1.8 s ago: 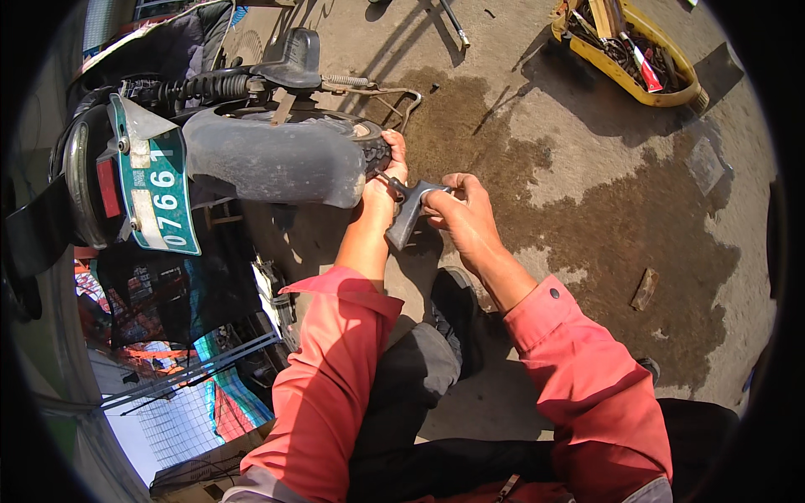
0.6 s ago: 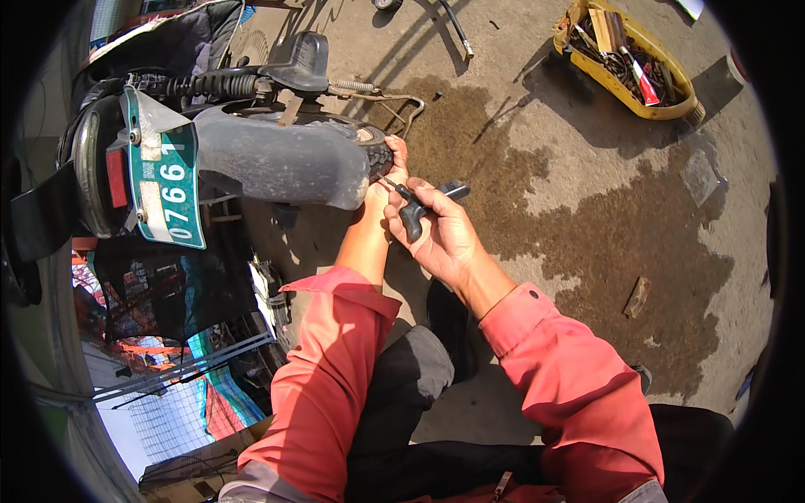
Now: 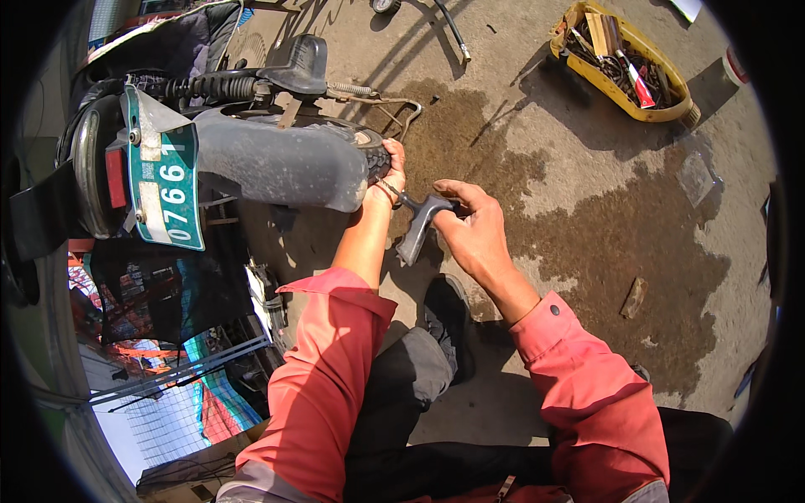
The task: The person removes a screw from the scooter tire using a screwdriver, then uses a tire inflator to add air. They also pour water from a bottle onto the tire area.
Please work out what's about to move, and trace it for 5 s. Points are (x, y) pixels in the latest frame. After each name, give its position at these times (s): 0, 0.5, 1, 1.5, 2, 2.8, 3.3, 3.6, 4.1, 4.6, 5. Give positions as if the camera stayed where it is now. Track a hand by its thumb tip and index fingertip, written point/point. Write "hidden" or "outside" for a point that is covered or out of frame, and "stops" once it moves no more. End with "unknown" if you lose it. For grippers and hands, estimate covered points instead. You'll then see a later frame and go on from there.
T-handle tire reamer with dark gray grip: (421, 219) (423, 212) (434, 214) (458, 214) (622, 116) (645, 74) stops
black T-handle tire plug insertion tool: (567, 86) (567, 86) (567, 86) (567, 86) (567, 86) (550, 67) (491, 162) (449, 225) (436, 219) (421, 226) (403, 229)
right hand: (439, 210)/(439, 189) (415, 223)/(410, 214) (448, 227)/(455, 220) (444, 230)/(447, 223) (622, 125)/(626, 104) (565, 93)/(553, 60) (475, 174)/(488, 151) (426, 225)/(439, 213) (415, 220)/(428, 208) (404, 219)/(411, 202) (399, 221)/(402, 205)

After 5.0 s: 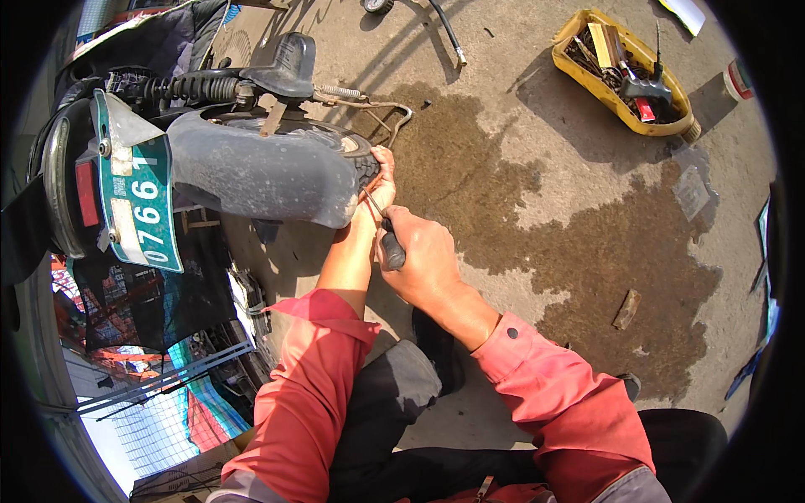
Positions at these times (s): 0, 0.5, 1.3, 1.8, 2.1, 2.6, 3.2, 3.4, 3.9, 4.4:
black T-handle tire plug insertion tool: (391, 244) (410, 244) (415, 239) (408, 227) (389, 247) (408, 224) (401, 216) (381, 235) (406, 185) (402, 225)
right hand: (387, 236)/(389, 219) (400, 203)/(398, 206) (400, 210)/(392, 210) (386, 222)/(385, 212) (390, 240)/(389, 214) (386, 201)/(387, 205) (382, 213)/(380, 204) (384, 236)/(384, 210) (380, 192)/(382, 203) (392, 187)/(397, 188)

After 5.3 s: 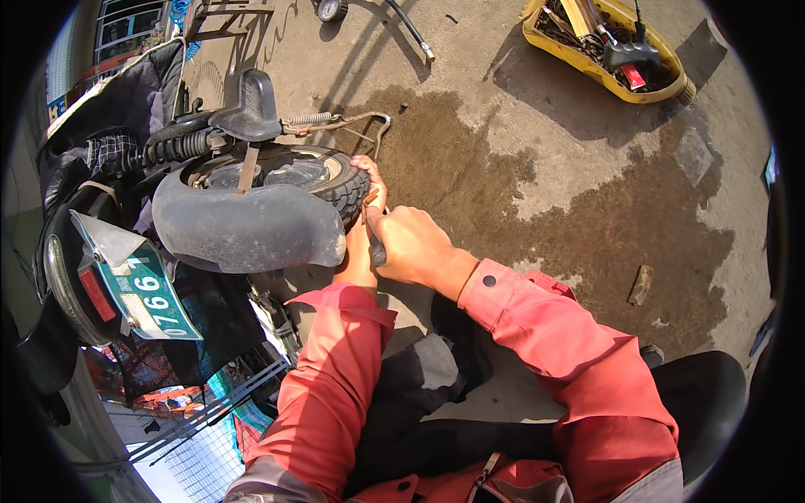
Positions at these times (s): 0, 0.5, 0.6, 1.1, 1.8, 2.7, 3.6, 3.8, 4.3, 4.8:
black T-handle tire plug insertion tool: (376, 241) (384, 213) (394, 200) (395, 231) (380, 235) (390, 223) (394, 201) (391, 240) (391, 221) (381, 236)
left hand: (349, 197)/(365, 173) (350, 194)/(367, 169) (349, 195)/(366, 170) (340, 196)/(356, 170) (340, 196)/(356, 169) (331, 203)/(345, 174) (374, 210)/(375, 191) (374, 202)/(372, 176) (372, 200)/(374, 176) (338, 191)/(349, 164)
right hand: (382, 248)/(379, 220) (376, 224)/(377, 222) (375, 217)/(376, 220) (375, 214)/(376, 216) (379, 239)/(378, 220) (375, 229)/(363, 220) (365, 213)/(372, 220) (373, 208)/(373, 206) (372, 232)/(357, 210) (380, 245)/(381, 234)

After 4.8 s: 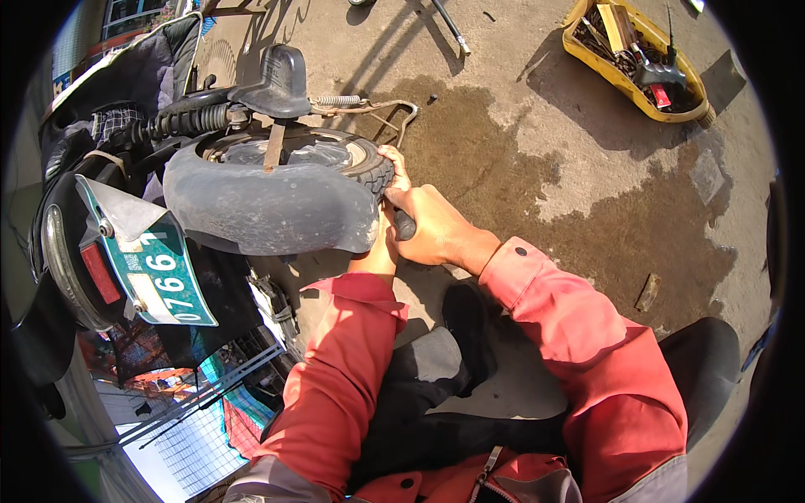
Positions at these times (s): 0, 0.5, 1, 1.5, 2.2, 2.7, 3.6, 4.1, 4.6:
black T-handle tire plug insertion tool: (402, 223) (422, 192) (426, 212) (403, 233) (421, 197) (423, 206) (407, 213) (415, 202) (415, 202)
left hand: (361, 174)/(373, 147) (362, 180)/(352, 150) (342, 178)/(352, 147) (346, 181)/(360, 145) (348, 178)/(364, 147) (343, 174)/(360, 146) (332, 172)/(346, 147) (343, 169)/(360, 144) (344, 170)/(360, 145)
right hand: (402, 232)/(403, 220) (394, 201)/(392, 199) (406, 207)/(391, 195) (397, 229)/(388, 203) (392, 203)/(383, 192) (396, 200)/(388, 193) (397, 214)/(387, 197) (396, 208)/(390, 196) (393, 209)/(389, 198)

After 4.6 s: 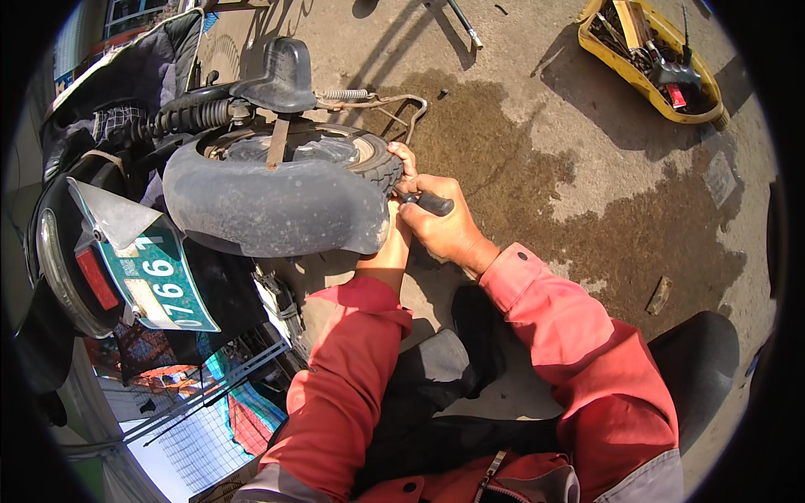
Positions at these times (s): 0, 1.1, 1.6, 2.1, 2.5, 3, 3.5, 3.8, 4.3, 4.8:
black T-handle tire plug insertion tool: (429, 202) (413, 227) (425, 220) (418, 237) (423, 240) (429, 224) (431, 229) (429, 227) (425, 239) (427, 235)
left hand: (355, 169)/(372, 143) (398, 192)/(422, 180) (367, 167)/(388, 150) (364, 160)/(381, 143) stops
right hand: (406, 209)/(401, 197) (395, 224)/(396, 214) (403, 219)/(409, 210) (436, 205)/(431, 210) (444, 233)/(448, 207) (439, 210)/(438, 218) (456, 217)/(462, 200) (428, 243)/(440, 216) (449, 209)/(436, 220) (425, 246)/(434, 220)

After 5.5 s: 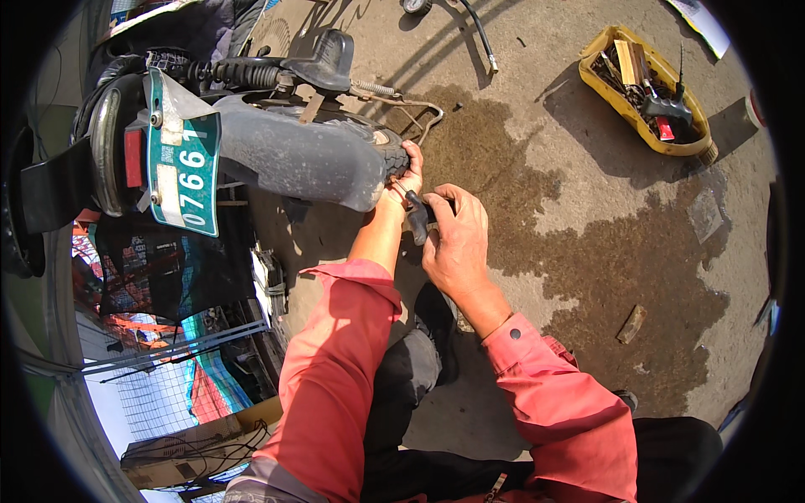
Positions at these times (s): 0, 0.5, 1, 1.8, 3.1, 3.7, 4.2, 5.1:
black T-handle tire plug insertion tool: (416, 216) (416, 226) (407, 236) (426, 219) (397, 229) (392, 225) (389, 231) (392, 238)
right hand: (437, 232)/(437, 195) (439, 198)/(419, 212) (430, 236)/(420, 196) (438, 207)/(412, 206) (401, 231)/(404, 222) (407, 233)/(408, 222) (406, 241)/(406, 226) (409, 251)/(409, 232)

